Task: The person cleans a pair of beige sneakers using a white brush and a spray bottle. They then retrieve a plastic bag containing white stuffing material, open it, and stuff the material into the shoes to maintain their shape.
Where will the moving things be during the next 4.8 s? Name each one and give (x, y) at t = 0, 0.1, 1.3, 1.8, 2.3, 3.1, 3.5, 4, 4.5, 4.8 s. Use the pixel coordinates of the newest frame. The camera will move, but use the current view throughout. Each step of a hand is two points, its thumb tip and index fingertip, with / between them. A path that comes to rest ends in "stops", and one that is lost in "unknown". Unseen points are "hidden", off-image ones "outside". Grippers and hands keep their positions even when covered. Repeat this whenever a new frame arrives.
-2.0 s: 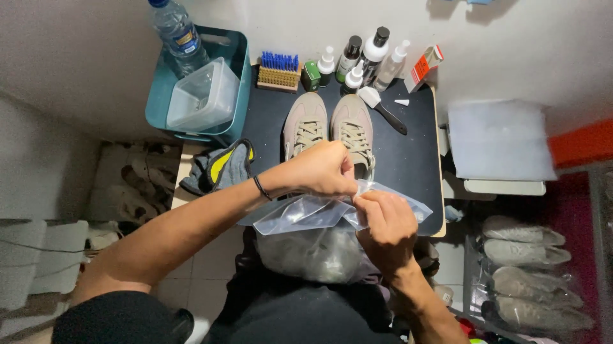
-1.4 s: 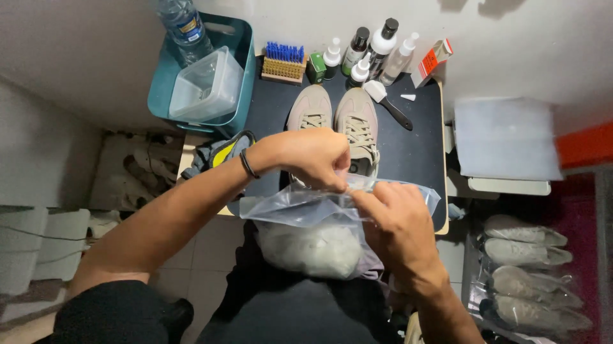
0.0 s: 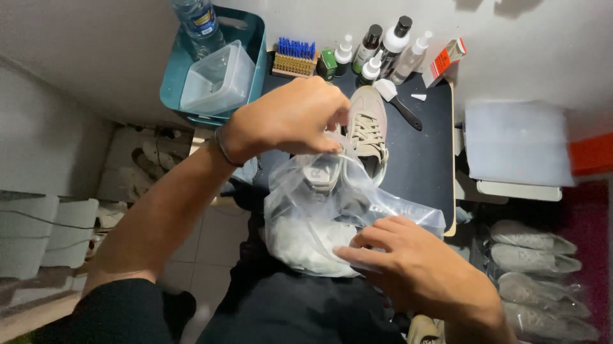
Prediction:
clear zip bag of white packets: (326, 218) (325, 219) (337, 261) (332, 273) (335, 277) (338, 274) (337, 258) stops
handful of small white packets: hidden hidden hidden hidden hidden hidden hidden (419, 174) (333, 153) (332, 151)
left hand: (335, 140)/(333, 132) (364, 155)/(364, 128) (299, 162)/(310, 157) (284, 168)/(290, 166) (301, 184)/(306, 181) (310, 182)/(316, 181) (309, 165)/(315, 164) (336, 118)/(371, 120) (329, 123)/(350, 119) (334, 129)/(350, 126)
right hand: (376, 266)/(336, 258) (381, 264)/(345, 249) (322, 241)/(322, 247) (315, 243)/(322, 251) (310, 247)/(317, 250) (331, 245)/(315, 236) (361, 255)/(326, 252) (420, 184)/(414, 162) (346, 161)/(325, 132) (357, 140)/(338, 126)

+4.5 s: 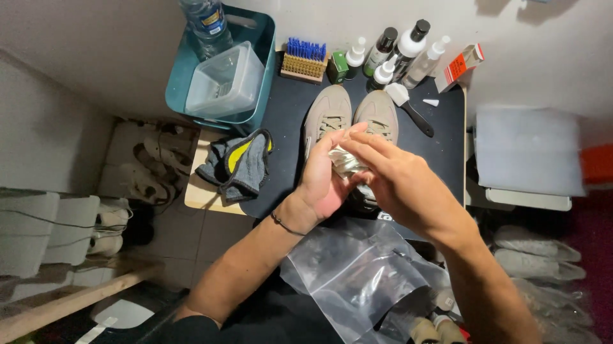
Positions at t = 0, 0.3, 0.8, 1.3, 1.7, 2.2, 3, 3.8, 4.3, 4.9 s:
handful of small white packets: (347, 161) (346, 160) (340, 164) (341, 172) (348, 177) (342, 176) (344, 182) (332, 185) (302, 179) (288, 173)
left hand: (343, 129)/(363, 125) (348, 136)/(363, 133) (342, 145)/(360, 138) (345, 153)/(365, 146) (348, 157)/(366, 151) (348, 161)/(363, 152) (352, 164)/(364, 154) (332, 163)/(351, 155) (305, 157)/(320, 148) (282, 152)/(297, 139)
right hand: (363, 172)/(341, 142) (375, 152)/(357, 137) (407, 140)/(391, 135) (391, 165)/(399, 155) (370, 170)/(370, 166) (396, 161)/(400, 160) (382, 172)/(386, 155) (356, 175)/(353, 166) (339, 165)/(334, 167) (333, 166)/(334, 156)

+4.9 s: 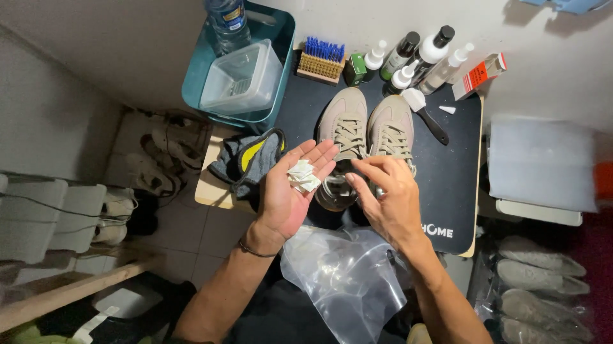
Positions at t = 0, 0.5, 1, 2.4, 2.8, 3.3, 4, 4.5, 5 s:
clear zip bag of white packets: (343, 281) (343, 281) (343, 281) (343, 281) (343, 281) (343, 281) (344, 226) (346, 209) (355, 209)
handful of small white packets: (303, 177) (324, 181) (318, 181) (292, 161) (297, 148) (303, 132) stops
left hand: (298, 156)/(314, 143) (322, 161)/(336, 156) (316, 161)/(327, 155) (288, 138)/(300, 130) (319, 119)/(310, 107) (317, 316)/(339, 271) (302, 180)/(298, 176) (291, 168)/(288, 165) (297, 218)/(305, 222)
right hand: (350, 173)/(352, 163) (337, 189)/(333, 184) (350, 177)/(350, 178) (367, 175)/(358, 169) (406, 168)/(397, 161) (425, 287)/(411, 250) (463, 207)/(463, 207) (413, 223)/(409, 220) (440, 221)/(428, 229)

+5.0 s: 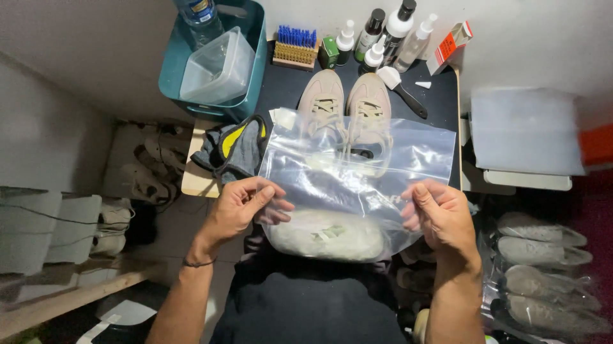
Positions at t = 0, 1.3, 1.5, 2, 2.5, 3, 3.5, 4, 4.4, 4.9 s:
clear zip bag of white packets: (345, 193) (339, 181) (337, 182) (337, 185) (338, 185) (340, 184) (340, 184) (341, 183) (345, 183) (345, 181)
left hand: (275, 189)/(284, 194) (282, 127)/(286, 132) (284, 128)/(288, 133) (283, 128)/(288, 132) (284, 128)/(289, 133) (277, 127)/(281, 133) (278, 126)/(281, 133) (285, 126)/(287, 131) (287, 127)/(291, 133) (301, 130)/(303, 138)
right hand: (419, 184)/(409, 194) (440, 151)/(430, 159) (441, 154)/(432, 160) (443, 154)/(435, 161) (423, 152)/(417, 157) (418, 158)/(417, 161) (417, 159)/(417, 163) (418, 159)/(418, 163) (421, 161)/(419, 163) (422, 162)/(420, 164)

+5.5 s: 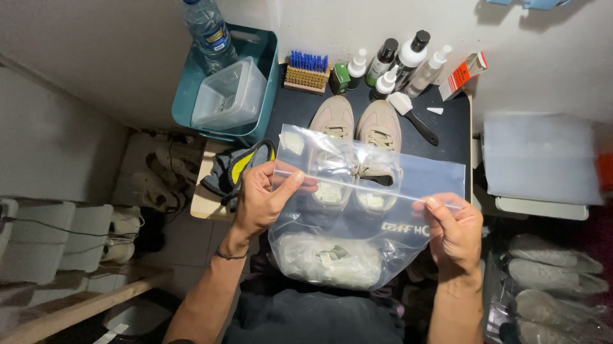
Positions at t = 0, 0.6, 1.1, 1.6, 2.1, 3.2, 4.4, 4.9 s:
clear zip bag of white packets: (352, 210) (348, 215) (333, 228) (333, 227) (335, 229) stops
left hand: (309, 173)/(310, 176) (307, 182)/(310, 185) (316, 188)/(318, 188) (304, 180)/(304, 180) (303, 180)/(304, 179) (316, 187)/(320, 183) (323, 187)/(325, 183) (321, 185)/(325, 182)
right hand: (432, 199)/(430, 201) (427, 173)/(471, 147) (320, 204)/(337, 198) (320, 189)/(330, 186) (317, 188)/(324, 184) (334, 193)/(340, 188) (356, 194)/(358, 188) (360, 194)/(357, 186)

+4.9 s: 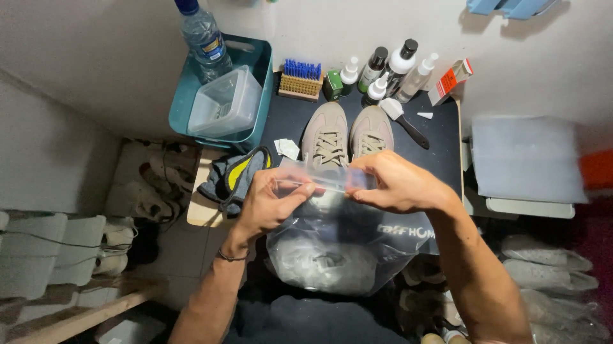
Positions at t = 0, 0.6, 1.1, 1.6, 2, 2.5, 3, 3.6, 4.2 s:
clear zip bag of white packets: (333, 231) (337, 228) (339, 223) (342, 229) (344, 229) (349, 225) (351, 222) (349, 218) (345, 216)
left hand: (316, 188)/(319, 185) (314, 187)/(316, 183) (310, 185)/(310, 181) (317, 187)/(318, 188) (314, 187)/(315, 189) (313, 186)/(316, 188) (307, 184)/(310, 184) (301, 180)/(302, 182) (292, 174)/(292, 176)
right hand: (354, 196)/(350, 189) (365, 192)/(370, 193) (372, 195)/(377, 193) (382, 201)/(392, 202) (396, 202)/(403, 204) (419, 208)/(417, 207) (438, 209)/(435, 212) (439, 200)/(441, 211) (445, 196)/(436, 204)

